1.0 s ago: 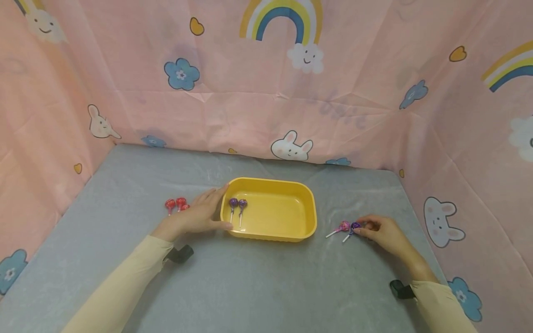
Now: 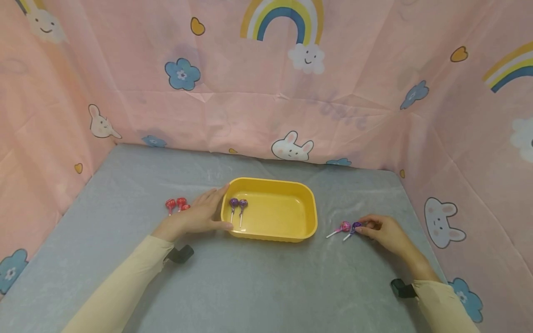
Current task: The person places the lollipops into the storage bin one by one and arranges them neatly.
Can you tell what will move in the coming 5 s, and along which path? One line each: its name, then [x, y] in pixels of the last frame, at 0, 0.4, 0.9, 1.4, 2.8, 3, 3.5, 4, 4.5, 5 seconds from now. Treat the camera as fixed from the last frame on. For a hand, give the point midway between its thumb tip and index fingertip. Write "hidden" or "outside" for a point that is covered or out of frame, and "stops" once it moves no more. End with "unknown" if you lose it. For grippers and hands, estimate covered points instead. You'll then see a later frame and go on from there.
purple lollipop: [353, 229] [355, 224] [349, 211] [340, 198] [298, 183] [291, 183] [274, 181] [263, 184] [255, 193] [253, 200]
right hand: [363, 225] [365, 220] [359, 207] [349, 194] [307, 179] [300, 179] [282, 176] [270, 178] [261, 189] [259, 195]

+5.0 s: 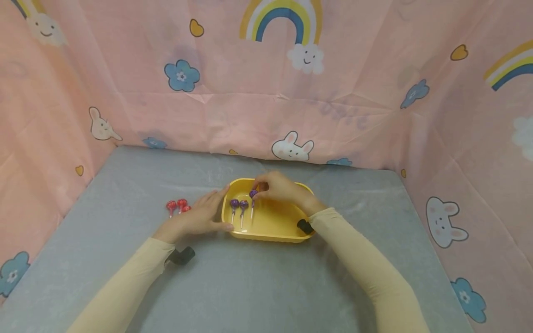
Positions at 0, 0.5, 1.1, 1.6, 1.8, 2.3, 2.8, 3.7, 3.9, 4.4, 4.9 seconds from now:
purple lollipop: [253, 201] [252, 207] [252, 210] stops
right hand: [260, 196] [259, 201] [259, 204] [258, 205] [258, 205] [259, 205] [259, 206] [259, 205] [259, 204] [268, 196] [288, 191]

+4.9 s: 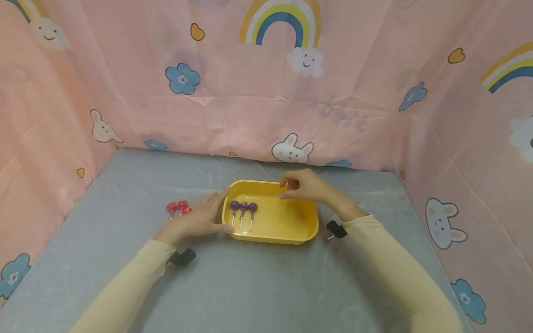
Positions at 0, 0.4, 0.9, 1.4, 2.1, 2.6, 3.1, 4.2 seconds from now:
pink lollipop: [332, 237] [332, 237] [332, 237] [332, 237] [341, 231] [342, 232] [342, 231] [335, 206]
right hand: [288, 193] [312, 193] [338, 203] [351, 217] [353, 227] [352, 228] [352, 228] [350, 201]

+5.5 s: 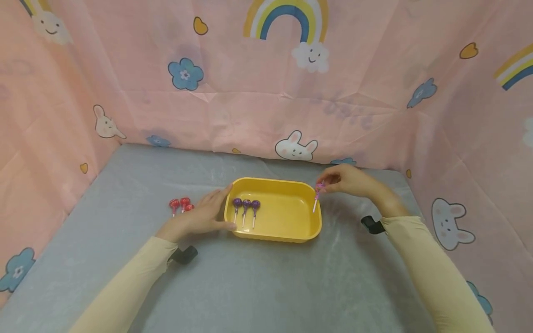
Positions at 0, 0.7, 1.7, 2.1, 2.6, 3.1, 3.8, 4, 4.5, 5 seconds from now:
pink lollipop: [318, 193] [300, 193] [275, 198] [269, 202] [266, 206] [265, 210] stops
right hand: [325, 188] [307, 188] [281, 192] [276, 195] [272, 200] [272, 203] stops

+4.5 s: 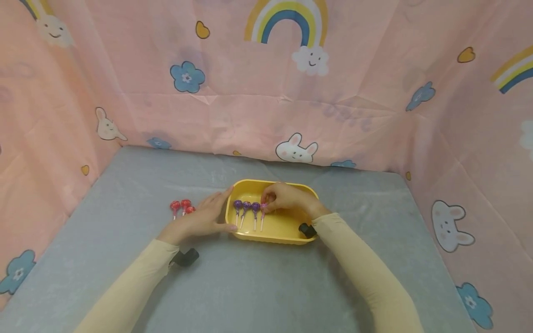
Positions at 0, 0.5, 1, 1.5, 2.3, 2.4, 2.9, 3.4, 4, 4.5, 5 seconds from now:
right hand: [270, 208] [270, 208] [271, 207] [273, 205] [297, 205] [301, 206] [316, 203] [320, 212] unknown

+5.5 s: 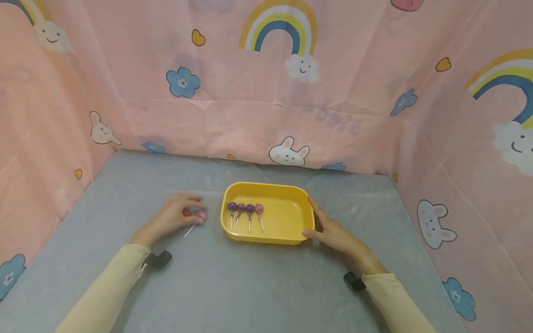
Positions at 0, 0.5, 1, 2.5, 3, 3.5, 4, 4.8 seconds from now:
pink lollipop: [198, 220] [198, 220] [199, 221] [225, 198] [240, 194] [256, 191] [267, 190] [273, 200]
left hand: [214, 215] [214, 216] [214, 217] [238, 193] [252, 187] [266, 184] [276, 183] [282, 195]

